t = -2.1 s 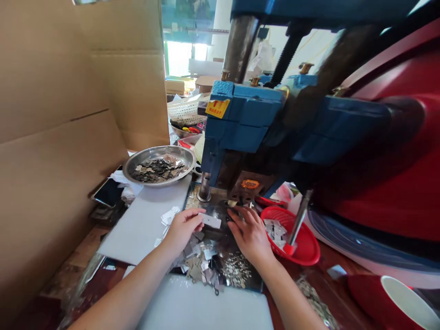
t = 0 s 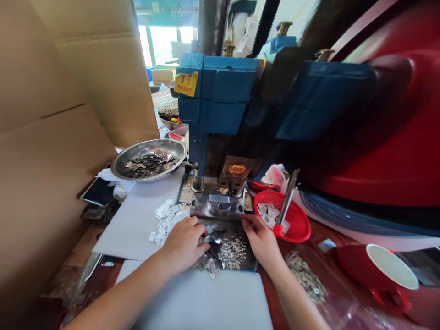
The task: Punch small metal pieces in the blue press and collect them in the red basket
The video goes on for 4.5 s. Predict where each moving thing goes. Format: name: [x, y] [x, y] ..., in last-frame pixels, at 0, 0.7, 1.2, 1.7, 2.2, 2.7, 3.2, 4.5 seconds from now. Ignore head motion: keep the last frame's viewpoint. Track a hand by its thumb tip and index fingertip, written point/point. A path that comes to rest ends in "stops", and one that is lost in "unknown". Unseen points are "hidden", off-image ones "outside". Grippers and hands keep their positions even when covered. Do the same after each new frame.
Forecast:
small shiny metal piece: hidden [209, 234] [209, 228] [207, 210] [217, 197] [216, 195] hidden hidden
left hand: [209, 242]/[207, 236] [205, 234]/[208, 235] [203, 226]/[208, 225] [206, 203]/[209, 203] [214, 194]/[216, 193] [212, 193]/[215, 190] [165, 210]/[162, 206] [177, 226]/[180, 225]
right hand: [244, 219]/[239, 217] [235, 222]/[232, 215] [239, 215]/[235, 216] [221, 205]/[217, 199] [224, 208]/[222, 199] [224, 206]/[222, 199] unknown

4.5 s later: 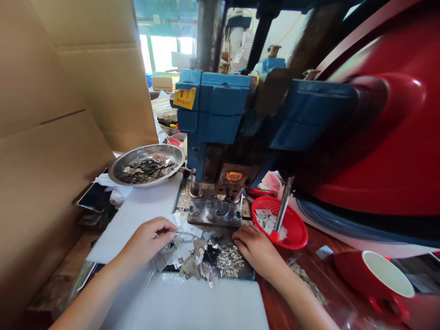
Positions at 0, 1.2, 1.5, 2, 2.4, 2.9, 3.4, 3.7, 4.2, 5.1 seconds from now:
flat rectangular metal plate: [173, 226] [214, 220] [217, 202] [218, 202] [217, 205] stops
left hand: [174, 232]/[178, 232] [213, 221]/[218, 214] [213, 202]/[214, 200] [213, 201]/[218, 195] [213, 252]/[212, 245] [210, 251]/[209, 247] [209, 250]/[208, 246] [208, 250]/[209, 245] [208, 253]/[209, 246] [207, 250]/[207, 245]
right hand: [237, 238]/[233, 242] [220, 224]/[217, 225] [223, 204]/[222, 201] [222, 201]/[219, 198] [243, 220]/[239, 218] [233, 230]/[227, 222] [239, 230]/[234, 225] [238, 228]/[234, 226] [223, 201]/[221, 202] [217, 253]/[213, 250]

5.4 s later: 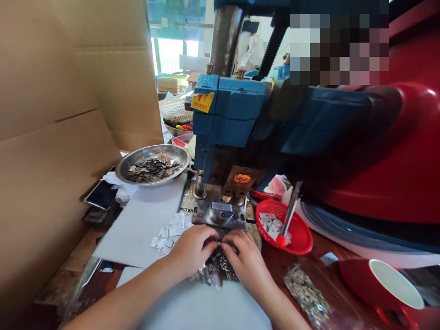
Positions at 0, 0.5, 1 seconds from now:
small shiny metal piece: [219, 242] [220, 202] [220, 203]
left hand: [214, 241]/[219, 240] [218, 201]/[220, 201] [215, 202]/[218, 200]
right hand: [226, 241]/[222, 242] [234, 212]/[223, 205] [231, 214]/[220, 204]

